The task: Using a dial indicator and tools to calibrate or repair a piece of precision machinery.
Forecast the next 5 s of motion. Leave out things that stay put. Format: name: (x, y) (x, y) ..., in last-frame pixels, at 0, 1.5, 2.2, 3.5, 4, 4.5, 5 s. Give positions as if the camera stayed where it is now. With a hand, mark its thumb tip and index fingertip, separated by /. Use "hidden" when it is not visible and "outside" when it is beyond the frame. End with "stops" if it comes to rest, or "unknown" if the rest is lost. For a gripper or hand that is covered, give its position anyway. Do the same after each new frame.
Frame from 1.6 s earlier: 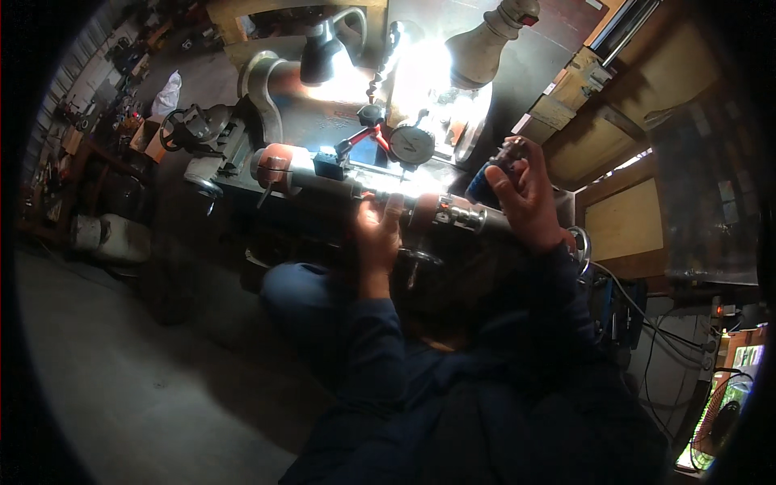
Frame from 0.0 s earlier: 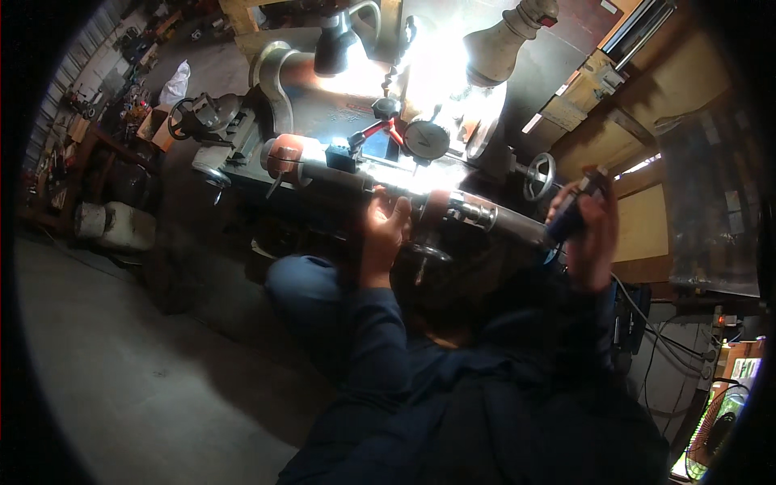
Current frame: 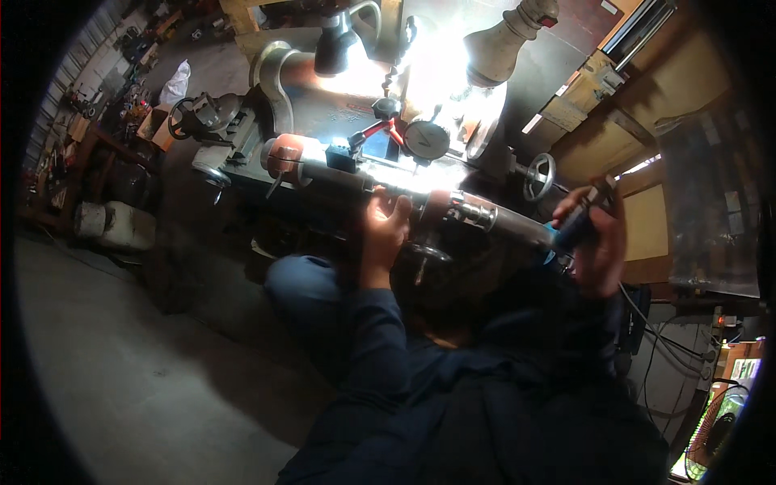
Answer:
blue-handled metal tool: (582, 217) hidden (512, 169) (493, 171) hidden hidden hidden
left hand: (402, 194)/(403, 197) (400, 200)/(393, 192) (404, 201)/(394, 187) (406, 195)/(399, 192) (396, 208)/(389, 201) (354, 199)/(357, 194) (365, 196)/(360, 193)
right hand: (592, 201)/(592, 180) (588, 278)/(585, 280) (505, 165)/(509, 143) (494, 158)/(497, 144) (615, 251)/(613, 233) (583, 244)/(575, 245) (597, 260)/(593, 259)

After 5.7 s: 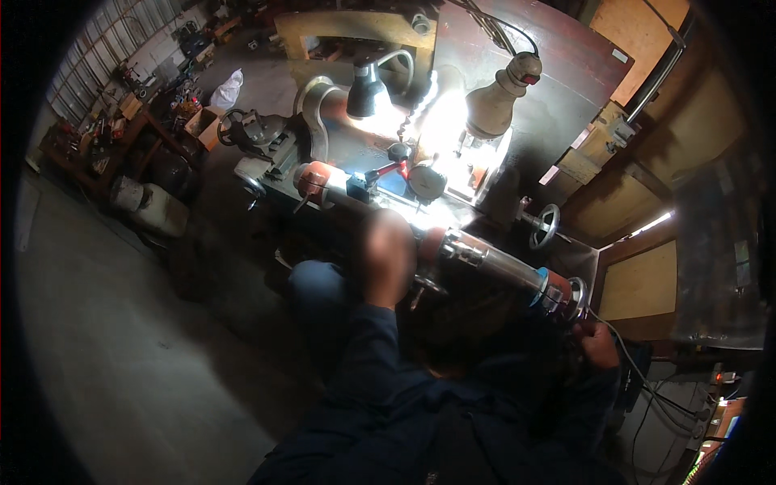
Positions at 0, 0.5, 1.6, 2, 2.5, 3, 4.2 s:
blue-handled metal tool: hidden (633, 247) (489, 208) (489, 211) hidden hidden hidden
left hand: (402, 226)/(396, 216) (415, 231)/(411, 230) (417, 236)/(420, 235) (415, 235)/(420, 235) (415, 230)/(418, 251) (419, 217)/(416, 232) (401, 236)/(396, 243)
right hand: (578, 332)/(573, 334) (653, 256)/(673, 231) (493, 192)/(494, 185) (498, 189)/(499, 181) (611, 311)/(608, 305) (572, 310)/(584, 295) (568, 336)/(566, 325)

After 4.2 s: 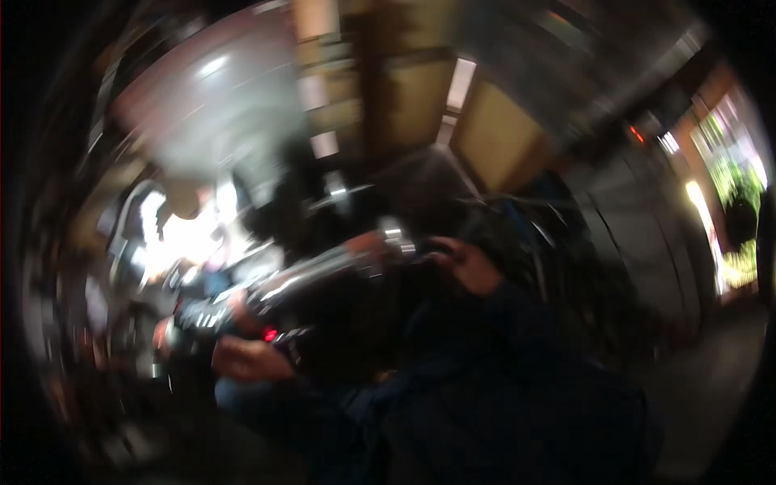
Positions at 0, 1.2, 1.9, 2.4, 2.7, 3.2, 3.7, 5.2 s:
L-shaped hex key: hidden hidden hidden (416, 239) (265, 270) (226, 293) (233, 285) (232, 283)
chrome spindle handwheel: (395, 242) (397, 240) (397, 240) (397, 240) (407, 233) (409, 237) (410, 237) hidden
machined steel shaft: hidden hidden hidden (265, 296) (267, 297) (270, 297) (269, 296) (283, 293)
left hand: (226, 335)/(231, 340) (459, 331)/(457, 319) (474, 326)/(478, 309) (440, 261)/(436, 256) (269, 269)/(264, 263) (238, 291)/(233, 292) (250, 292)/(247, 295) (247, 289)/(244, 292)
right hand: (441, 259)/(435, 249) (577, 296)/(579, 296) (562, 295)/(563, 295) (445, 265)/(441, 262) (395, 211)/(399, 201) (404, 249)/(410, 216) (405, 253)/(416, 216) (369, 197)/(376, 170)

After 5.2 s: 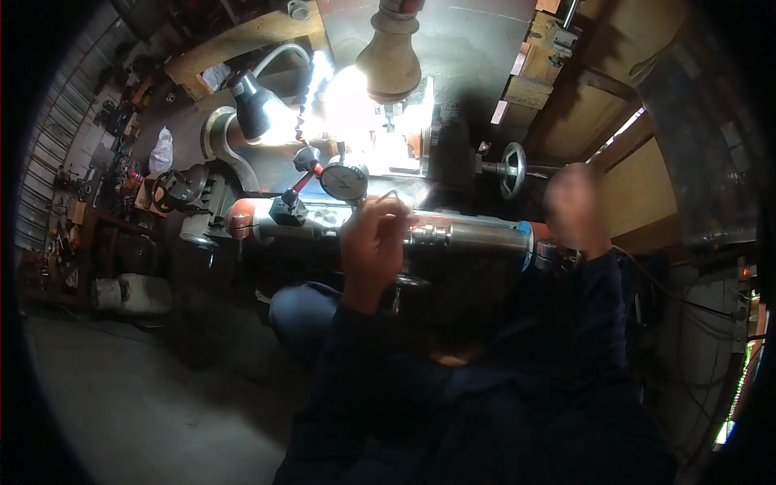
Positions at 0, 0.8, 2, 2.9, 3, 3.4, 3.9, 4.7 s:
L-shaped hex key: (390, 196) (385, 201) (402, 196) (286, 222) (298, 221) (308, 219) (339, 214) (275, 232)
left hand: (406, 213)/(401, 215) (401, 213)/(394, 214) (406, 215)/(408, 214) (321, 220)/(309, 221) (333, 222)/(318, 224) (344, 222)/(333, 222) (352, 221)/(353, 219) (315, 224)/(301, 223)
right hand: (554, 190)/(565, 168) (555, 275)/(572, 263) (571, 202)/(573, 187) (571, 229)/(572, 212) (577, 237)/(580, 212) (576, 251)/(584, 224) (574, 252)/(587, 224) (566, 201)/(578, 200)

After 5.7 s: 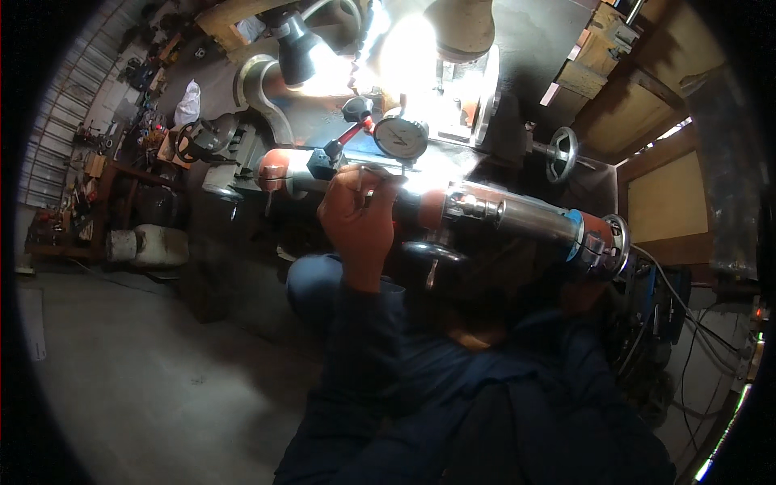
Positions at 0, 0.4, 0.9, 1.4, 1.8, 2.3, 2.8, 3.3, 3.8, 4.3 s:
L-shaped hex key: (373, 171) (381, 167) (376, 167) (317, 153) hidden hidden hidden hidden hidden hidden
machined steel shaft: (469, 207) (464, 208) (468, 207) (468, 210) (475, 211) (484, 213) (486, 216) (488, 217) (483, 215) (481, 216)
left hand: (397, 178)/(378, 181) (400, 180)/(399, 181) (394, 181)/(390, 176) (341, 178)/(330, 161) (523, 294)/(527, 287) (496, 284)/(493, 280) stops
right hand: (576, 268)/(596, 256) (590, 271)/(606, 257) (626, 234)/(632, 218) (614, 265)/(631, 241) (629, 232)/(627, 215) (630, 248)/(634, 227) stops

